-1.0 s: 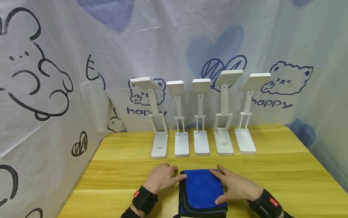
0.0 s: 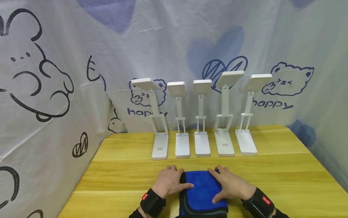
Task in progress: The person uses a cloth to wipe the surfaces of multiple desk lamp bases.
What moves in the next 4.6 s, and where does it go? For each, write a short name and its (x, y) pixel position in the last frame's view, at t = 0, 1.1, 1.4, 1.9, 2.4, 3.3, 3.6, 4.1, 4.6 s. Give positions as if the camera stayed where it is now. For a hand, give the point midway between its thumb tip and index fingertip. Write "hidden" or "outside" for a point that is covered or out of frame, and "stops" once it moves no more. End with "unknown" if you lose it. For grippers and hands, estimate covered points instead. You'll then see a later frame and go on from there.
blue cloth with black trim: (203, 193) (202, 192) (193, 189) (175, 186) (163, 182) (140, 175) (139, 176) stops
left hand: (186, 176) (191, 177) (183, 175) (176, 167) (164, 170) (140, 160) (139, 161) stops
right hand: (206, 181) (204, 171) (200, 167) (194, 170) (183, 166) (160, 159) (156, 159) (153, 159) (152, 158)

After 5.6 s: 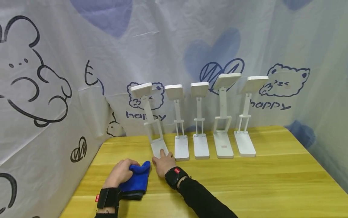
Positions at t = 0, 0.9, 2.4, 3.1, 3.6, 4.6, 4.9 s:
white folding desk lamp: (152, 124) (154, 129) (156, 136) (159, 141) (164, 145) (191, 144) (194, 142)
left hand: (136, 166) (137, 167) (138, 167) (138, 167) (137, 166) (139, 165) (144, 164)
right hand: (155, 162) (156, 167) (161, 131) (163, 136) (169, 140) (195, 140) (197, 139)

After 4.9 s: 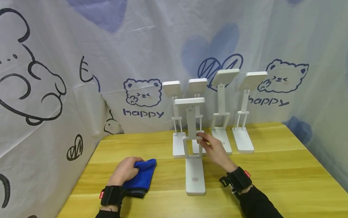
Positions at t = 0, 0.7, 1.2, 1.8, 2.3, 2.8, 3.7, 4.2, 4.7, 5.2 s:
blue cloth with black trim: (140, 178) (166, 173) (183, 173) (186, 173) (188, 169) (191, 164) (192, 164) (194, 175) (190, 184) (187, 166)
left hand: (142, 162) (164, 158) (182, 155) (192, 170) (186, 164) (187, 161) (190, 163) (190, 172) (185, 177) (184, 164)
right hand: (196, 137) (195, 145) stops

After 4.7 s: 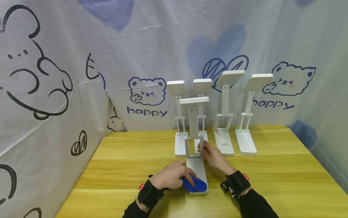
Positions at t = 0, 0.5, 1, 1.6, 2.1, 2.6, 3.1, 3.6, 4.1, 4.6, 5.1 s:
blue cloth with black trim: (191, 183) (189, 165) (195, 164) (198, 179) (188, 182) (187, 165) (195, 163) (199, 176) (190, 187) (185, 172) (187, 166)
left hand: (186, 177) (185, 164) (194, 165) (191, 176) (182, 176) (183, 163) (191, 164) (195, 173) (185, 179) (181, 167) (183, 163)

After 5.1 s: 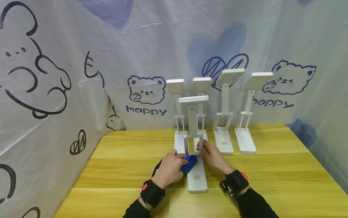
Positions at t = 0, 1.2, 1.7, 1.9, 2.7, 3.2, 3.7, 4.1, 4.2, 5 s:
blue cloth with black trim: (186, 165) (197, 182) (190, 176) (189, 170) (197, 164) (198, 180) (190, 183) (189, 169) (189, 168) (194, 162)
left hand: (183, 162) (191, 175) (186, 170) (185, 166) (192, 164) (192, 173) (187, 175) (185, 165) (185, 164) (191, 161)

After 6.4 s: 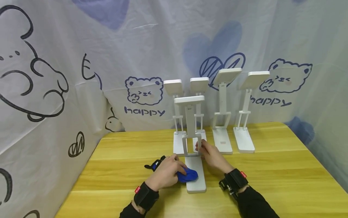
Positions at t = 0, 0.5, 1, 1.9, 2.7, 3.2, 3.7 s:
blue cloth with black trim: (185, 176) (186, 163) (196, 170) (169, 185) (155, 180) (152, 180) (151, 182)
white folding desk lamp: (191, 139) (191, 139) (192, 138) (192, 138) (192, 139) (189, 140) (178, 144)
left hand: (180, 170) (183, 160) (191, 168) (166, 179) (153, 174) (150, 174) (149, 175)
right hand: (195, 145) (196, 144) (196, 145) (195, 144) (186, 172) (187, 188) (184, 193)

